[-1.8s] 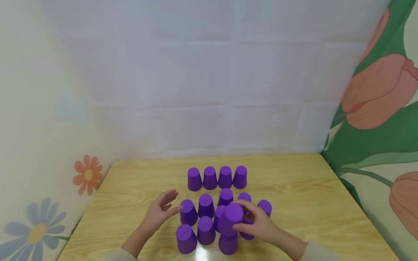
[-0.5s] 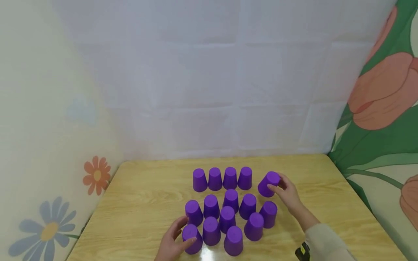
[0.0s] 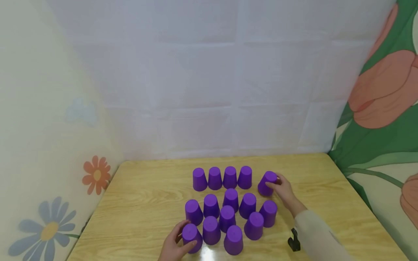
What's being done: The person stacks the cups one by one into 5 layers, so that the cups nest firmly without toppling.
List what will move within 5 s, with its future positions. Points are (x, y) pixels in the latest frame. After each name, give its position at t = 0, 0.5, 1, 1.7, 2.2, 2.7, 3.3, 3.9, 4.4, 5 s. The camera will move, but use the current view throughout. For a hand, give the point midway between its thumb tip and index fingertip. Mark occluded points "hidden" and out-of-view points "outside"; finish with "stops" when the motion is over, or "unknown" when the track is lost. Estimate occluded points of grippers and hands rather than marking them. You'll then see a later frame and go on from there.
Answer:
purple plastic cup: (267, 183) (263, 179) stops
purple plastic cup: (191, 238) (191, 238) (191, 238) (192, 239) (190, 235) (190, 218) (195, 196) (204, 176) (208, 171) (214, 165)
left hand: (181, 228) (179, 231) (180, 232) (180, 232) (177, 227) (177, 210) (182, 187) (193, 169) (196, 165) (201, 159)
right hand: (254, 176) (249, 174) (248, 173) (250, 173) (252, 174) (251, 176) (241, 188) (228, 212) (222, 223) (220, 231)

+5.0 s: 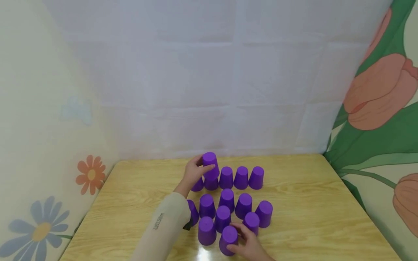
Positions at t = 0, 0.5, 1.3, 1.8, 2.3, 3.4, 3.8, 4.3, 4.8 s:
purple plastic cup: (229, 241) (229, 241) (229, 243) (230, 245) (228, 245) (239, 218) (244, 202) (245, 183) (243, 171)
right hand: (215, 232) (215, 233) (216, 236) (217, 238) (216, 239) (227, 210) (231, 195) (232, 178) (229, 165)

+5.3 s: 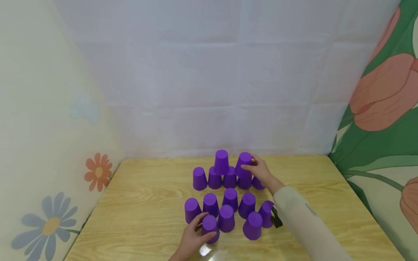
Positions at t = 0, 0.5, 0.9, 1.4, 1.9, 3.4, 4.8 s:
purple plastic cup: (210, 229) (210, 229) (210, 229) (210, 230) (209, 231) (208, 191) (203, 163)
left hand: (199, 220) (198, 222) (198, 223) (197, 223) (197, 223) (196, 185) (191, 157)
right hand: (230, 159) (228, 157) (228, 156) (228, 156) (234, 161) (253, 202) (252, 209)

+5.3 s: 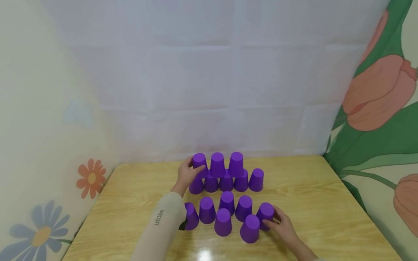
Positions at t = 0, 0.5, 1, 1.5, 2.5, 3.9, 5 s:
purple plastic cup: (265, 216) (266, 212) (266, 206) (266, 190) (259, 169) (254, 164) (254, 164)
purple plastic cup: (191, 216) (191, 216) (191, 216) (191, 216) (191, 216) (189, 216) (178, 211)
left hand: (188, 160) (186, 160) (181, 160) (174, 174) (176, 203) (176, 210) (165, 204)
right hand: (250, 211) (252, 207) (253, 200) (251, 186) (245, 165) (241, 160) (247, 171)

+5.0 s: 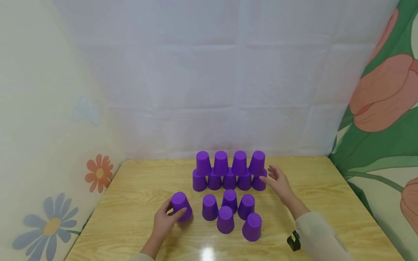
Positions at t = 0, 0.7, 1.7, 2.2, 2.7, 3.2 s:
purple plastic cup: (182, 207) (180, 187) (192, 165) (205, 155) (213, 147) (222, 145)
left hand: (169, 200) (168, 181) (181, 159) (193, 150) (202, 143) (210, 140)
right hand: (250, 170) (244, 197) (238, 218) stops

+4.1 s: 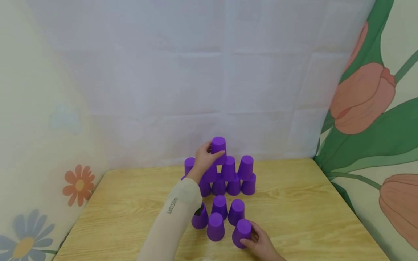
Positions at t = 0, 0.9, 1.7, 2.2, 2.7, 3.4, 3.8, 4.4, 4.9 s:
purple plastic cup: hidden (241, 233) (243, 228) (241, 214) (240, 203) (243, 170) (244, 154) (240, 148) (239, 147)

